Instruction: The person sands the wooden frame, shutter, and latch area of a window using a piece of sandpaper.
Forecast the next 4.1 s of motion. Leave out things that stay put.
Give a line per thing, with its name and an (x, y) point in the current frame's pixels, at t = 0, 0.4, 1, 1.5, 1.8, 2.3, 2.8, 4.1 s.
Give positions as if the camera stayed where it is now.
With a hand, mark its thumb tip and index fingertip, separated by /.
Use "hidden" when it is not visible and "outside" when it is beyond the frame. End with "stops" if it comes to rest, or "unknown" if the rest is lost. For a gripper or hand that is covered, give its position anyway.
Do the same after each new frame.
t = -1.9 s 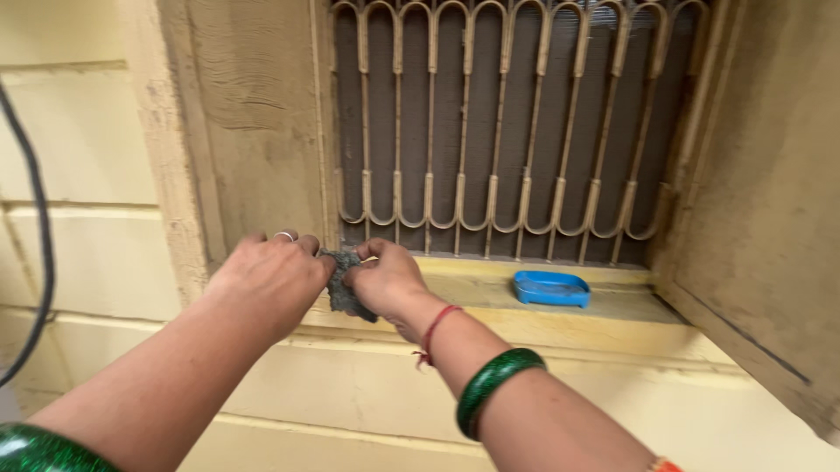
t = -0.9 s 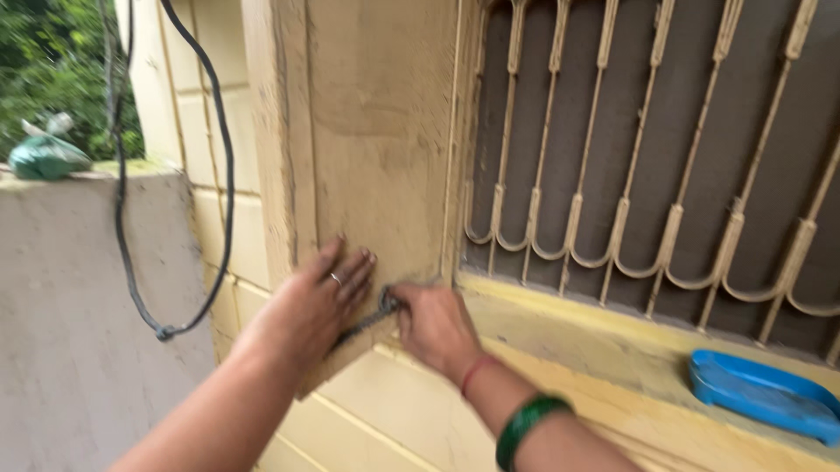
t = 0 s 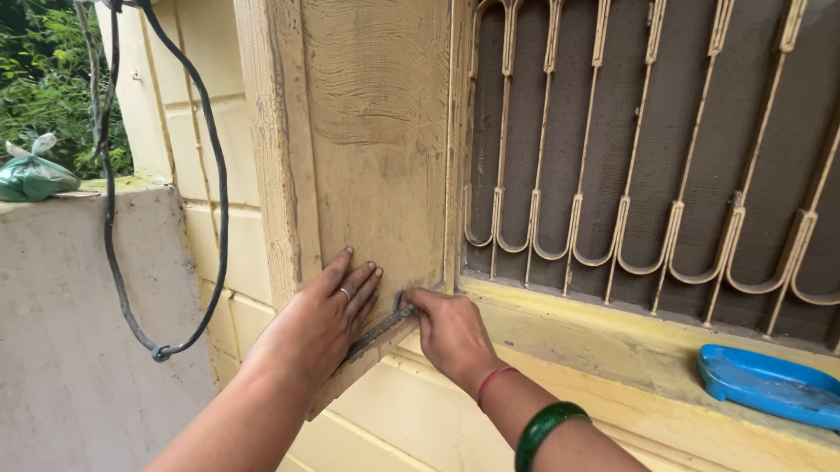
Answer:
gray piece of sandpaper: (404, 307) (401, 322) (412, 298) (399, 314) (415, 312) (428, 313) (410, 323) (330, 388)
left hand: (329, 356)/(377, 293) (332, 350)/(379, 293) (339, 343)/(384, 283) (318, 354)/(379, 298) (345, 354)/(399, 299) (351, 357)/(413, 299) (349, 365)/(412, 298) (283, 278)/(335, 289)
right hand: (419, 318)/(391, 299) (414, 320)/(390, 304) (426, 305)/(411, 292) (413, 323)/(395, 308) (422, 320)/(404, 302) (442, 317)/(423, 303) (423, 332)/(407, 316) (346, 415)/(325, 402)

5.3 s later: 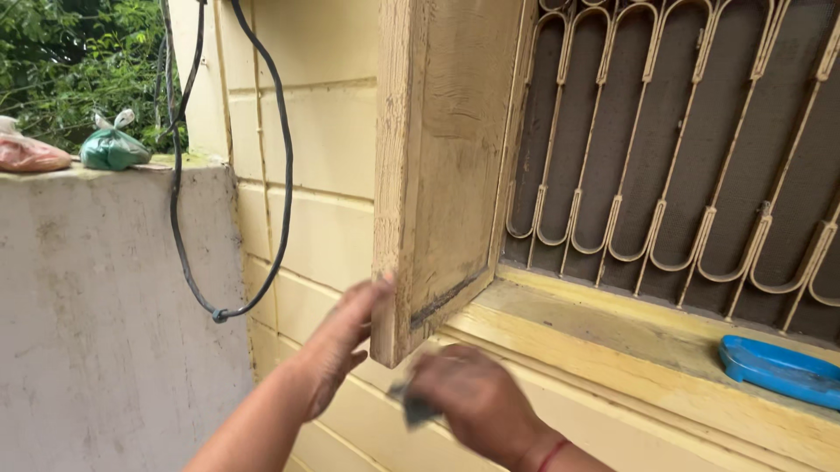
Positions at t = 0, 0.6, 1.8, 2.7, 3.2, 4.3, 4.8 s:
gray piece of sandpaper: (415, 401) (422, 363) (439, 315) (447, 315) (479, 298) (475, 301) (465, 296)
tan wooden window shutter: (444, 151) (461, 237) (454, 237) (442, 234) (437, 244) (438, 233) (433, 239)
left hand: (384, 274)/(372, 281) (440, 298)/(421, 313) (415, 292)/(410, 317) (404, 289)/(395, 317) (402, 298)/(387, 326) (387, 297)/(376, 338) (412, 309)/(394, 343)
right hand: (435, 390)/(414, 385) (403, 376)/(432, 354) (417, 317)/(424, 312) (446, 307)/(440, 292) (468, 283)/(467, 288) (453, 276)/(468, 279) (449, 278)/(472, 280)

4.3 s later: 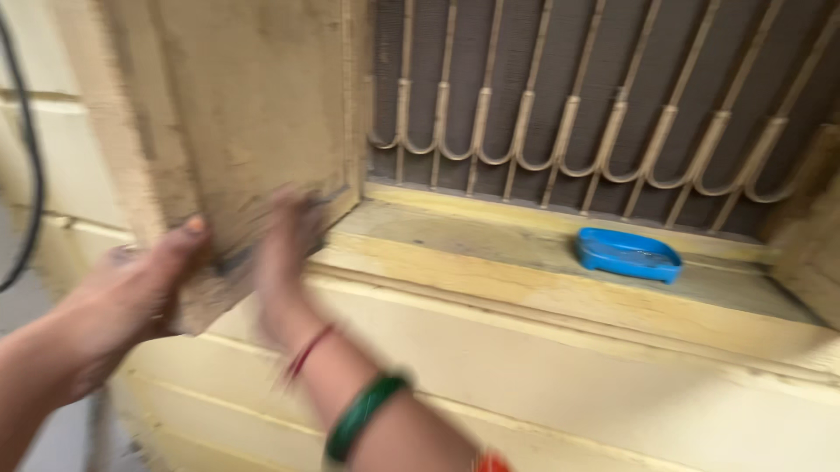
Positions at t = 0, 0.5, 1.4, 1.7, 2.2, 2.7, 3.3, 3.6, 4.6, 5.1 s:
gray piece of sandpaper: (316, 216) (303, 212) (295, 229) (278, 242) (323, 178) (301, 189) (298, 184) (306, 176) (307, 178) (291, 186)
tan wooden window shutter: (230, 131) (214, 136) (123, 113) (137, 112) outside outside (185, 42) stops
left hand: (186, 230)/(194, 281) (216, 241)/(211, 285) (203, 275)/(220, 283) (203, 276)/(54, 146) (225, 196)/(247, 149) (275, 167)/(301, 126) (259, 173)/(289, 132) (271, 160)/(296, 125) (243, 169)/(302, 123) (248, 179)/(309, 121)
right hand: (275, 190)/(310, 190) (272, 193)/(314, 191) (276, 252)/(310, 213) (261, 249)/(294, 219) (329, 164)/(308, 160) (267, 193)/(286, 179) (309, 190)/(299, 185) (317, 187)/(302, 169) (306, 183)/(295, 177) (288, 192)/(280, 187)

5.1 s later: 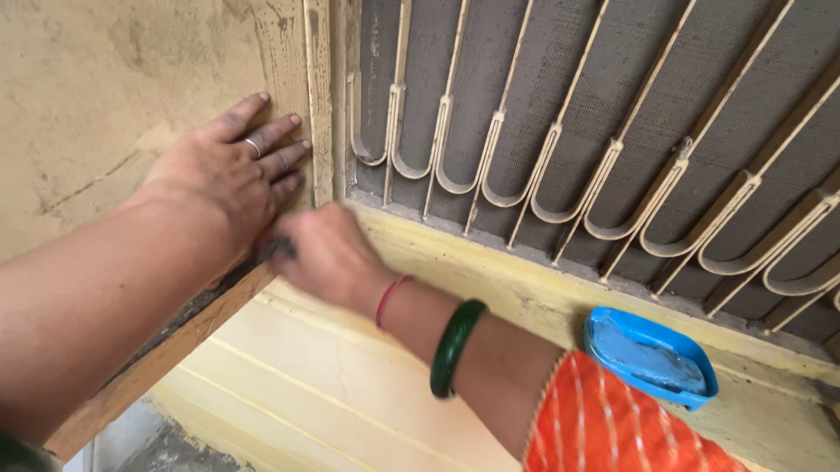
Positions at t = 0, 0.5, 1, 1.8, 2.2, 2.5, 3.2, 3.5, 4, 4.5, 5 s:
gray piece of sandpaper: (280, 248) (253, 274) (244, 281) (283, 234) (302, 196) (298, 155) (296, 158) (222, 168) (207, 151) (212, 134) (218, 142)
left hand: (216, 263)/(304, 179) (218, 254)/(295, 184) (225, 233)/(287, 166) (208, 226)/(273, 175) (216, 206)/(284, 120) (204, 248)/(290, 137) (218, 197)/(287, 135) (233, 123)/(282, 82) (149, 94)/(212, 64) (90, 139)/(161, 87) (127, 134)/(124, 83)
right hand: (275, 256)/(267, 249) (250, 280)/(242, 275) (245, 280)/(237, 273) (281, 239)/(270, 229) (304, 204)/(302, 187) (281, 148)/(309, 158) (280, 149)/(296, 163) (182, 188)/(259, 167) (102, 186)/(213, 127) (106, 179)/(214, 103) (140, 167)/(250, 118)

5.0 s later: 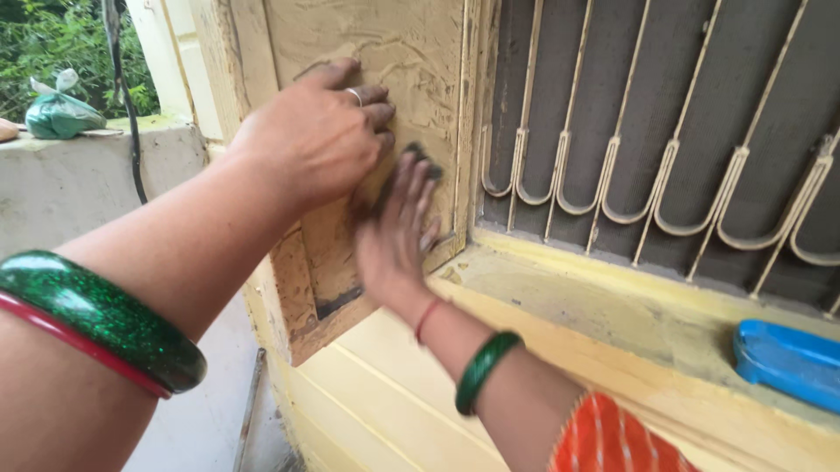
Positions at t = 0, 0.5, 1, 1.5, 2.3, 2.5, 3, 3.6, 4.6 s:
gray piece of sandpaper: (408, 174) (331, 230) (338, 218) (398, 127) (334, 220) (305, 188) (319, 41) hidden (332, 230)
left hand: (373, 163)/(373, 137) (357, 150)/(368, 132) (354, 134)/(359, 116) (332, 140)/(351, 105) (325, 115)/(352, 72) (333, 116)/(361, 71) (328, 120)/(357, 77) (340, 112)/(365, 73) (373, 129)/(392, 112)
right hand: (369, 186)/(426, 162) (302, 295)/(336, 222) (317, 262)/(337, 198) (359, 161)/(389, 120) (322, 300)/(322, 226) (282, 215)/(314, 128) (301, 145)/(313, 62) (319, 173)/(332, 99) (287, 255)/(352, 218)

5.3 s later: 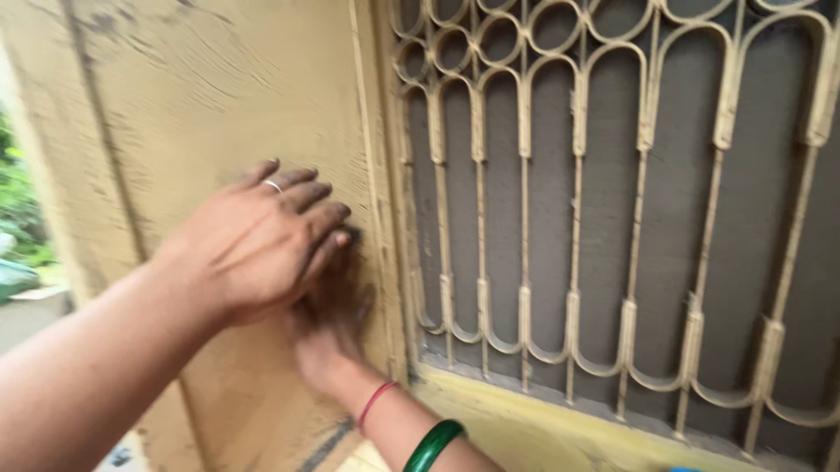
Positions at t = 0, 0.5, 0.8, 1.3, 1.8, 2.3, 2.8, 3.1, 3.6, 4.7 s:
gray piece of sandpaper: (343, 249) (165, 197) (115, 356) (22, 206) (46, 113) (224, 149) (313, 167) (354, 25) (371, 123) (285, 105)
tan wooden window shutter: (223, 203) (277, 224) (310, 260) (279, 290) (288, 180) (212, 90) (265, 135) (270, 72) (210, 49) (254, 96)
left hand: (335, 238)/(336, 201) (105, 163)/(62, 108) (59, 258)/(171, 295) outside/(95, 207) outside/(78, 169) (121, 89)/outside (287, 122)/(280, 63) (298, 66)/outside (338, 75)/(328, 19) (210, 132)/outside
right hand: (276, 294)/(310, 246) (201, 287)/(171, 219) outside/(133, 435) (96, 347)/(103, 308) (90, 187)/(66, 162) (125, 280)/(121, 165) (258, 216)/(291, 155) (313, 64)/outside (335, 149)/(377, 111) (279, 81)/(274, 97)

